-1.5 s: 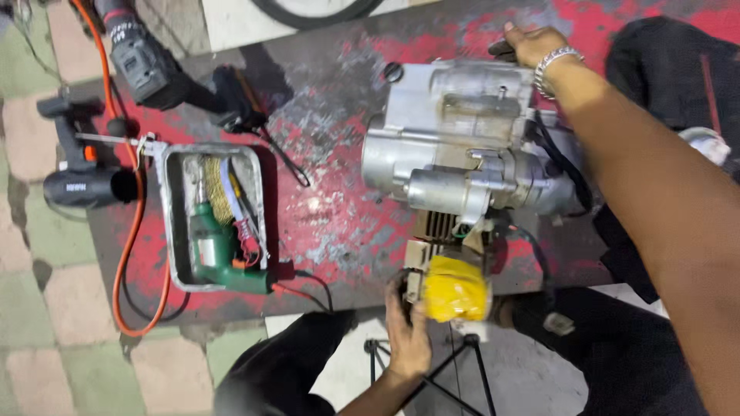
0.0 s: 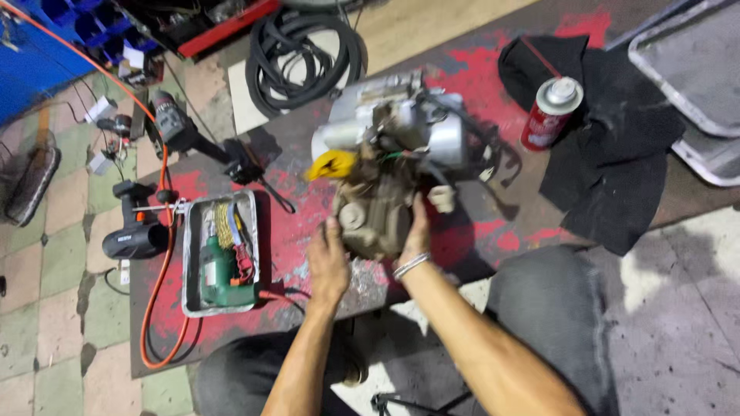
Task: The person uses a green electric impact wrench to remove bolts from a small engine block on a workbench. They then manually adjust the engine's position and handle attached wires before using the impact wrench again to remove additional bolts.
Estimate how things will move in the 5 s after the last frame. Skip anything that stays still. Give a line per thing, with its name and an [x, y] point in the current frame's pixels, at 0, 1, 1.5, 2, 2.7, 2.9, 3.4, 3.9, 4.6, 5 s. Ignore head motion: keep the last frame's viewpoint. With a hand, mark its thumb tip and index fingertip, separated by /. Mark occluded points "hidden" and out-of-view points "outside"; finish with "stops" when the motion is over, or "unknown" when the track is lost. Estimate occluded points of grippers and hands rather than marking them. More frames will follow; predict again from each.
small silver engine block: [387, 156] [369, 155] [367, 153] [370, 149] stops
black cable with white connector: [430, 170] [398, 200] [367, 206] [379, 243] [362, 242] [356, 243] [381, 203] [378, 223] [359, 243] [354, 186]
left hand: [331, 220]/[332, 221] [299, 215]/[302, 214] [301, 214]/[304, 210] stops
right hand: [417, 200]/[393, 198] [420, 203]/[403, 208] [377, 206]/[379, 206] [376, 166]/[389, 161] [384, 180]/[389, 174] [381, 181]/[388, 175] [395, 176]/[399, 182] [390, 180]/[391, 179] [381, 181]/[386, 174] [380, 175]/[382, 163]

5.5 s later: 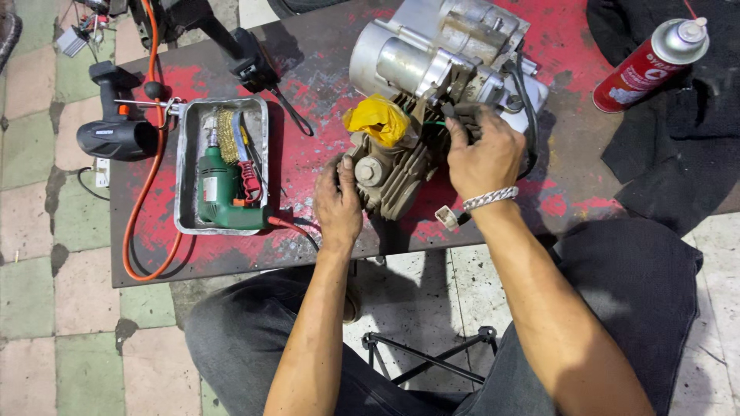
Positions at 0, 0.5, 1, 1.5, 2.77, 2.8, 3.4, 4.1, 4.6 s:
small silver engine block: [436, 90] [434, 89] [430, 89] [430, 94] [438, 121] [439, 124] [434, 118] [426, 120] [436, 104]
black cable with white connector: [457, 133] [456, 144] [445, 141] [416, 178] [433, 197] stops
left hand: [346, 162]/[344, 158] [354, 161]/[336, 146] [374, 157]/[355, 144] [362, 161]/[345, 151] [351, 178]/[341, 167] [352, 181]/[342, 170] [351, 203]/[346, 193] [344, 207]/[363, 193] [348, 194]/[355, 185]
right hand: [453, 120]/[459, 109] [445, 138]/[461, 127] [444, 129]/[450, 127] [414, 174]/[443, 134] [366, 270]/[371, 219] [364, 270]/[368, 219] [386, 282]/[357, 255] [530, 122]/[512, 115] [538, 112]/[507, 108]

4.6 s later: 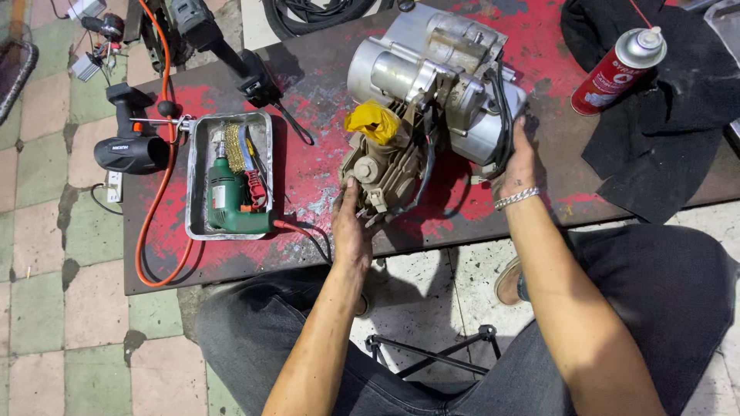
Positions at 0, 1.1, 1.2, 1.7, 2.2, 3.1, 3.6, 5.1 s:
black cordless impact wrench: [223, 52] [223, 52] [223, 52] [223, 52] [223, 52] [269, 198] [361, 210] [380, 192]
green corded electric drill: [228, 196] [228, 196] [228, 196] [228, 196] [228, 196] [228, 196] [228, 196] [146, 213]
left hand: [348, 184]/[354, 180] [338, 208]/[346, 204] [337, 208]/[344, 204] [326, 203]/[329, 197] [279, 151]/[281, 150] [272, 186]/[260, 187] [348, 190]/[356, 192] [243, 263]/[235, 253]
right hand: [522, 118]/[495, 115] [392, 243]/[391, 239] [390, 248]/[392, 241] [384, 251]/[388, 241] [391, 250]/[407, 245] [394, 259]/[401, 249] [405, 237]/[425, 226] [360, 297]/[358, 263]

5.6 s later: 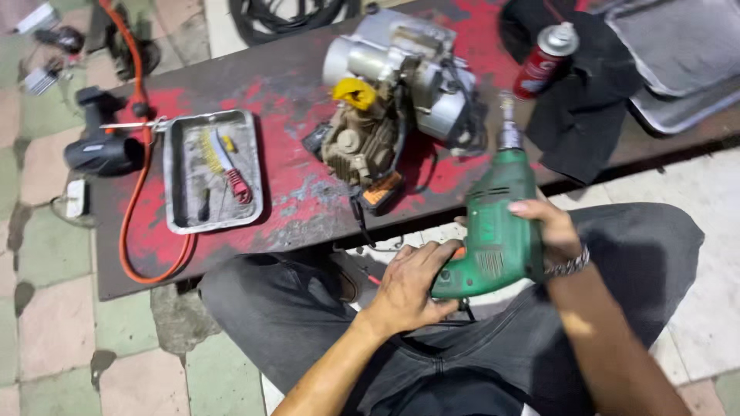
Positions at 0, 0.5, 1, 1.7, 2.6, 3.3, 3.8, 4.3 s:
green corded electric drill: [499, 225] [476, 247] [473, 244] [468, 241] [423, 231] stops
left hand: [450, 299]/[448, 239] [448, 301]/[445, 276] [436, 299]/[441, 269] [438, 297]/[435, 266] [439, 242]/[406, 231] [440, 238]/[405, 224] stops
right hand: [516, 205]/[485, 184] [482, 218]/[457, 211] [477, 215]/[450, 209] [470, 219]/[451, 207] [413, 199]/[417, 194] [413, 194]/[418, 190] stops

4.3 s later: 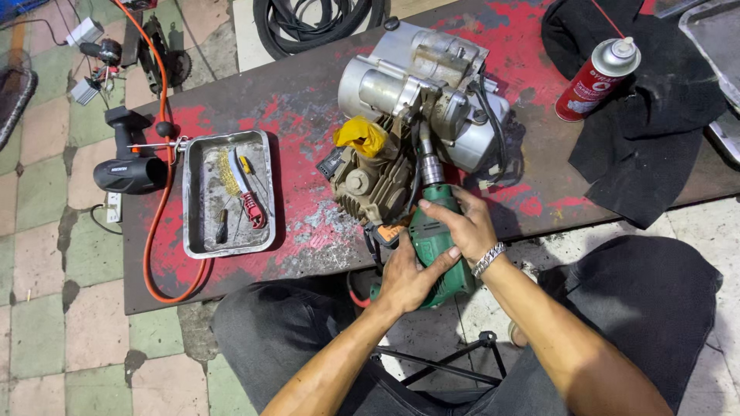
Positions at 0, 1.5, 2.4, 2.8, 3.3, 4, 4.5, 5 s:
green corded electric drill: [438, 245] [443, 244] [505, 227] [501, 223] [490, 220] [467, 242] [467, 255] [440, 271]
left hand: [456, 256]/[417, 236] [463, 251]/[421, 236] [505, 198]/[492, 191] [506, 198]/[494, 189] [490, 189]/[488, 187] [477, 230]/[471, 226] [478, 250]/[472, 239] [450, 271]/[432, 249]
right hand: [426, 207]/[430, 201] [436, 203]/[436, 200] [450, 181]/[452, 171] [446, 184]/[454, 175] [434, 175]/[442, 162] [434, 192]/[447, 194] [436, 212]/[446, 213] [417, 226]/[427, 228]

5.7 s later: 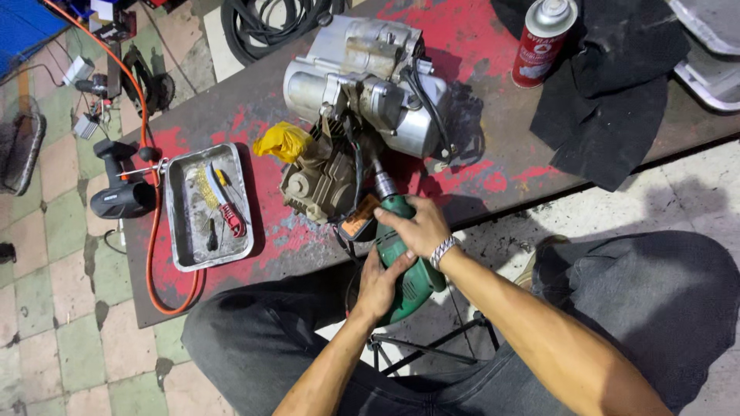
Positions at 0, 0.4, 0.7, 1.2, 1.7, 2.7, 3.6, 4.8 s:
green corded electric drill: [404, 254] [399, 250] [405, 256] [414, 261] [420, 241] [414, 258] [420, 258] [413, 265]
left hand: [411, 255]/[398, 239] [406, 250]/[394, 235] [406, 247]/[408, 241] [414, 251]/[411, 240] [416, 229]/[418, 217] [414, 246]/[414, 238] [422, 251]/[415, 240] [414, 262]/[407, 245]
right hand: [378, 215]/[392, 216] [373, 209]/[388, 211] [376, 209]/[393, 218] [378, 216]/[399, 222] [379, 196]/[405, 201] [382, 213]/[401, 223] [385, 219]/[404, 225] [378, 226]/[394, 224]

